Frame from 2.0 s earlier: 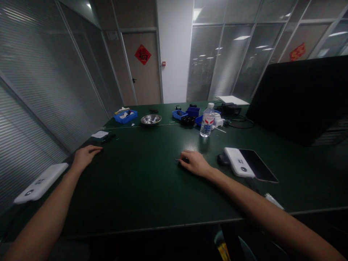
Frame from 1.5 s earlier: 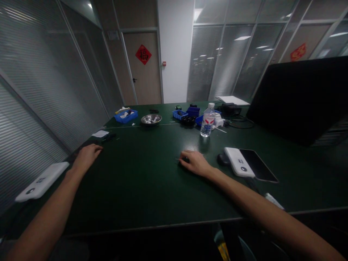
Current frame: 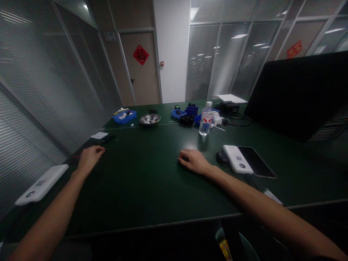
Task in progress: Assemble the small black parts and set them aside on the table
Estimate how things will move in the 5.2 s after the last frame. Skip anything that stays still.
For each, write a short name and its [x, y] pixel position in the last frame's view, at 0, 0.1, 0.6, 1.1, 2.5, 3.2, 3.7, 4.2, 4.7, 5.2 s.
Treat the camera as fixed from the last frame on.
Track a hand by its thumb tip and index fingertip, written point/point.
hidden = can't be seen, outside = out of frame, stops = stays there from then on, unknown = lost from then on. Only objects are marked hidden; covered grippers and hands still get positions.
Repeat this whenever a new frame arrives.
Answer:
small black plastic part: [104, 151] [121, 149] [171, 165] [170, 164] [166, 160] [168, 162] stops
left hand: [105, 151]/[105, 150] [122, 150]/[123, 148] [171, 167]/[173, 166] [170, 166]/[173, 163] [168, 164]/[172, 155] [169, 166]/[173, 159] [170, 165]/[172, 163] stops

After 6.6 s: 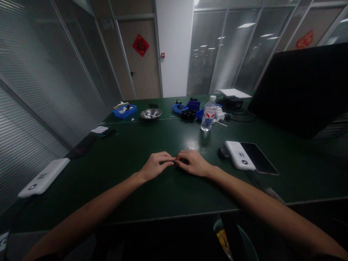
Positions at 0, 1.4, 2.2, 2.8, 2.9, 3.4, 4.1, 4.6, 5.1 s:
small black-handled screwdriver: [183, 161] [183, 158] [187, 154] stops
small black plastic part: [173, 163] [173, 160] [167, 159] [169, 161] [170, 162] [156, 153] [100, 147] [98, 147] [97, 149]
left hand: [173, 164]/[178, 160] [175, 165]/[178, 156] [172, 164]/[172, 159] [174, 166]/[174, 157] [175, 165]/[175, 161] [156, 155]/[160, 151] [99, 147]/[100, 145] [98, 146]/[101, 144] [96, 143]/[96, 141]
right hand: [178, 163]/[177, 164] [181, 160]/[180, 159] [183, 155]/[185, 156] stops

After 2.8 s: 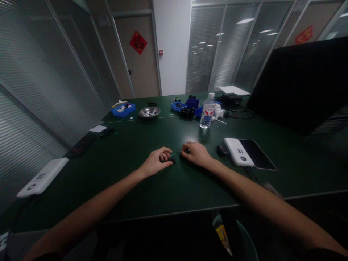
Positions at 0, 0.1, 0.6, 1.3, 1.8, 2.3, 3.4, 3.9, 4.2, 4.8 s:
small black plastic part: [169, 159] [169, 160] [156, 151] [98, 146] [97, 147] [95, 148] hidden hidden hidden hidden
left hand: [173, 163]/[173, 155] [174, 163]/[174, 158] [155, 153]/[159, 149] [98, 146]/[99, 144] [97, 145]/[100, 143] [94, 142]/[94, 140] [97, 146]/[96, 144] [97, 146]/[98, 146] stops

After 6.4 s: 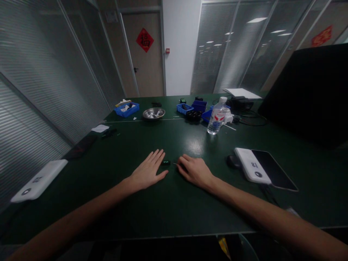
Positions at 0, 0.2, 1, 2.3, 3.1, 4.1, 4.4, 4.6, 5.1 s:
small black-handled screwdriver: [181, 165] [180, 166] [181, 168] [181, 169] [181, 164] [187, 158] stops
small black plastic part: [166, 162] [166, 162] [170, 169] [170, 171] [170, 167] [165, 168] [159, 164] [160, 165] [162, 164]
left hand: [167, 173]/[166, 154] [167, 173]/[167, 154] [168, 169]/[172, 167] [170, 173]/[174, 168] [170, 171]/[175, 161] [168, 172]/[170, 167] [163, 168]/[165, 166] stops
right hand: [179, 167]/[180, 166] [178, 168]/[179, 167] [177, 169]/[177, 169] [175, 170]/[175, 170] [178, 164]/[179, 164] [183, 158]/[185, 159] stops

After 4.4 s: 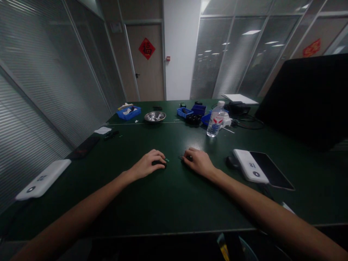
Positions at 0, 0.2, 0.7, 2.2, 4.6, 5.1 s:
small black plastic part: [161, 163] [162, 164] [164, 164] [106, 145] hidden hidden
left hand: [165, 167]/[167, 165] [165, 167]/[169, 165] [164, 167]/[169, 165] [107, 146]/[109, 144] unknown

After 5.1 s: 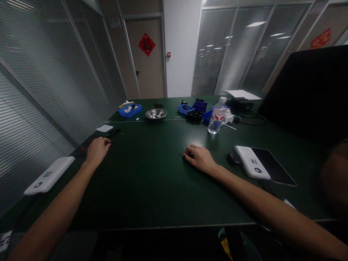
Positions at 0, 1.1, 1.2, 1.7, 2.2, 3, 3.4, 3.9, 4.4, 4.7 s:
small black plastic part: hidden hidden hidden hidden hidden hidden [112, 143] [110, 143] [140, 150] [172, 161]
left hand: [111, 145]/[112, 143] [110, 144]/[109, 144] [110, 144]/[109, 144] [110, 144]/[110, 144] [108, 144]/[110, 143] [111, 143]/[109, 145] [113, 142]/[110, 145] [111, 144]/[110, 144] [137, 152]/[140, 150] [172, 163]/[175, 162]

